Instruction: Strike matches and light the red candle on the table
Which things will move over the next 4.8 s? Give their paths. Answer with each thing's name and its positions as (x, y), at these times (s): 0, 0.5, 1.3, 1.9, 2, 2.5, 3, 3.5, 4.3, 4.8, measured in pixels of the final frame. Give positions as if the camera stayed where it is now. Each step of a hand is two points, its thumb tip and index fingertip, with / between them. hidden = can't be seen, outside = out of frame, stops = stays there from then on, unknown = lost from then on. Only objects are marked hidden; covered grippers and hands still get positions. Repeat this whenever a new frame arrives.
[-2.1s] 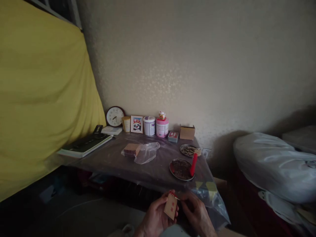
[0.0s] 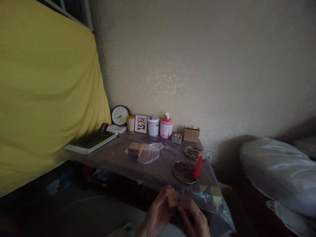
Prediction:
left hand: (166, 193)/(168, 187) (167, 192)/(172, 193) (168, 194)/(170, 190) (176, 202)/(173, 191) (176, 202)/(173, 191) (177, 202)/(173, 194) (177, 200)/(174, 196) (178, 201)/(174, 197) (176, 202)/(174, 197) (175, 201)/(172, 191)

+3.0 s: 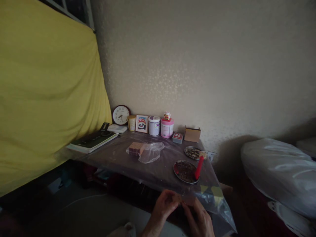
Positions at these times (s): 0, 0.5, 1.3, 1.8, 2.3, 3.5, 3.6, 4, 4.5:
wooden matchstick: (182, 202) (182, 202) (182, 202) (183, 202) (192, 195) (186, 198) stops
right hand: (186, 205)/(182, 205) (186, 206)/(183, 203) (186, 207)/(184, 205) (185, 205)/(182, 203) (193, 199)/(193, 194) (189, 202)/(187, 198) stops

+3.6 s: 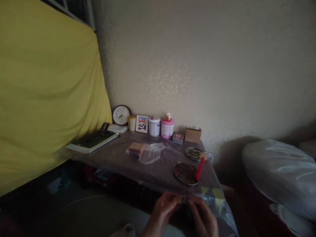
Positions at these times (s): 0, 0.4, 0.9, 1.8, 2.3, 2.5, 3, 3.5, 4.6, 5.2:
wooden matchstick: (187, 200) (187, 200) (186, 199) hidden hidden hidden (183, 200) (183, 200) hidden (192, 188)
left hand: (175, 201)/(178, 196) (177, 203)/(181, 196) (177, 204)/(180, 196) (177, 202)/(181, 198) (177, 202)/(180, 197) (176, 201)/(179, 196) (175, 199)/(179, 195) (174, 199)/(178, 194) (174, 197)/(177, 193) (175, 192)/(178, 190)

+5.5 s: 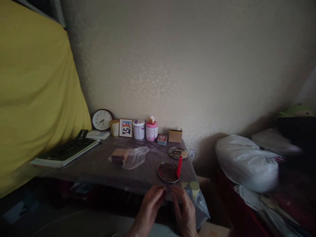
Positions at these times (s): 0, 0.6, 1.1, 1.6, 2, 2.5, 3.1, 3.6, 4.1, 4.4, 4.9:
small brown matchbox: (163, 192) (165, 188) (152, 189) (146, 192) stops
wooden matchstick: (169, 190) (184, 181) (186, 179) (189, 171) (189, 166) (186, 160) (185, 158) (184, 157) (185, 157) (185, 157) (189, 154)
left hand: (160, 190)/(164, 188) (162, 189)/(165, 187) (149, 189)/(151, 189) (140, 192)/(144, 190) (140, 193)/(143, 191) stops
right hand: (176, 195)/(172, 191) (187, 186)/(186, 184) (191, 183)/(189, 182) (192, 174)/(191, 174) (193, 169)/(192, 170) (190, 161)/(190, 162) (189, 158)/(188, 159) (188, 158)/(187, 158) (188, 159)/(187, 159) (188, 158)/(188, 159) (196, 155)/(197, 157)

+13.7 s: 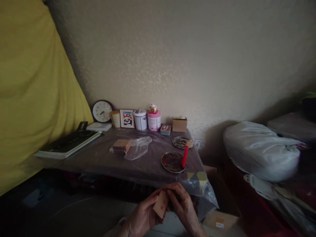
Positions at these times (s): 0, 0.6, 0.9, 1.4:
small brown matchbox: (161, 204) (160, 209) stops
left hand: (157, 195)/(164, 190) (158, 197)/(167, 197) (158, 198)/(165, 200) (158, 198)/(164, 200)
right hand: (169, 192)/(165, 190) (168, 199)/(162, 199) (167, 201)/(164, 203) (167, 202)/(163, 203)

